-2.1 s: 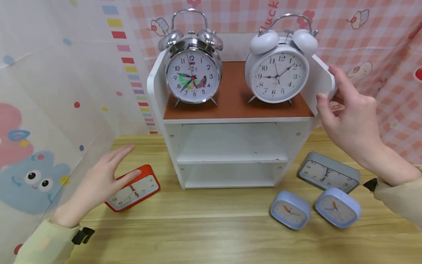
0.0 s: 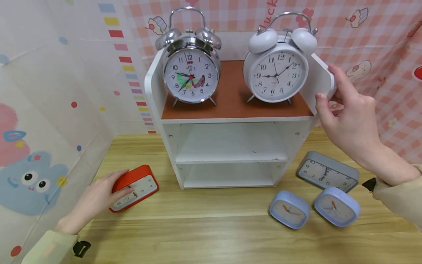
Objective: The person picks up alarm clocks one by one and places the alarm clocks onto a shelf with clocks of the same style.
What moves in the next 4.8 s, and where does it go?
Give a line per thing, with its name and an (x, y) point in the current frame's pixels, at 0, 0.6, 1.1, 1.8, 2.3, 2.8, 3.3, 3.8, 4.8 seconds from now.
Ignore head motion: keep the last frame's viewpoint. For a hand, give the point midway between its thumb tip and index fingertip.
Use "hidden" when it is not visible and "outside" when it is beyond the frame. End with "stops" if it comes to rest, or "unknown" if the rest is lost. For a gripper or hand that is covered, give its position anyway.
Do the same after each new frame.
red rectangular alarm clock: (130, 188) (130, 188) (130, 187) (132, 187) (137, 189) (150, 191) (165, 192) (188, 188) (216, 173)
left hand: (135, 178) (135, 180) (133, 180) (134, 181) (137, 185) (150, 189) (166, 190) (188, 185) (212, 171)

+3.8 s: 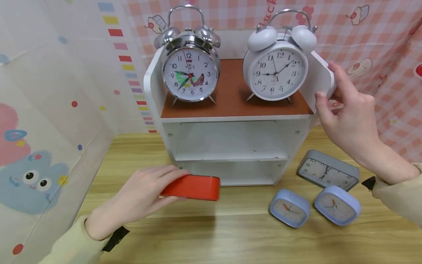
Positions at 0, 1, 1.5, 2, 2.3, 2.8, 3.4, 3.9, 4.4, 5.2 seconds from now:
red rectangular alarm clock: (188, 187) (216, 172) (221, 158) (222, 151) (224, 148) (225, 146) (226, 145) (224, 143) (222, 142) (214, 139)
left hand: (187, 184) (212, 169) (217, 156) (218, 149) (221, 147) (225, 143) (225, 139) (229, 142) (227, 136) (219, 134)

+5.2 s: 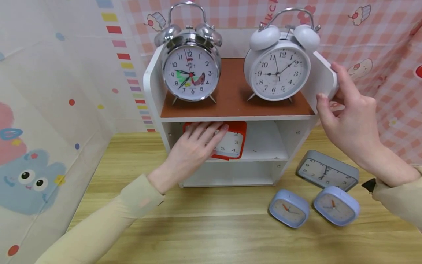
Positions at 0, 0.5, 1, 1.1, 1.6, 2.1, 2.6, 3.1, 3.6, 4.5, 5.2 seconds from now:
red rectangular alarm clock: (214, 139) (208, 138) (203, 137) stops
left hand: (220, 134) (213, 132) (208, 132) (207, 132) (204, 130) (204, 130) (205, 132) (208, 146) (196, 149) (167, 118) (147, 81)
right hand: (318, 82) (318, 82) (318, 82) (318, 82) (319, 82) (319, 82) (318, 82) (319, 81) (319, 95) (314, 123) (316, 145)

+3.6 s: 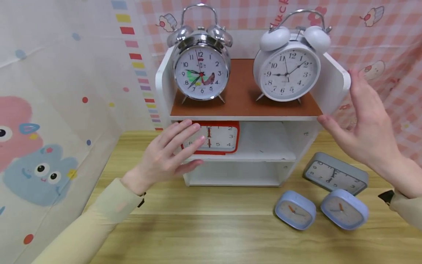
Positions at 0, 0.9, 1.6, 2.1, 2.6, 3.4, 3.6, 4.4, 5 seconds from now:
left hand: (204, 147) (177, 116) (159, 80) (163, 75) stops
right hand: (329, 96) (323, 124) (324, 147) (322, 157) (324, 162) (325, 164) (326, 164) (326, 162) (332, 162)

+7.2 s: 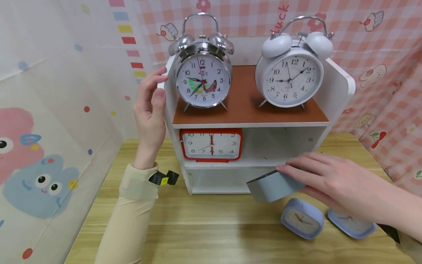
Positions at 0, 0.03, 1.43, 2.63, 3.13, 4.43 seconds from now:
gray rectangular alarm clock: (280, 183) (279, 182) (261, 159) (264, 154) (266, 153) (276, 148)
right hand: (283, 177) (282, 176) (258, 156) (260, 150) (258, 150) (266, 142)

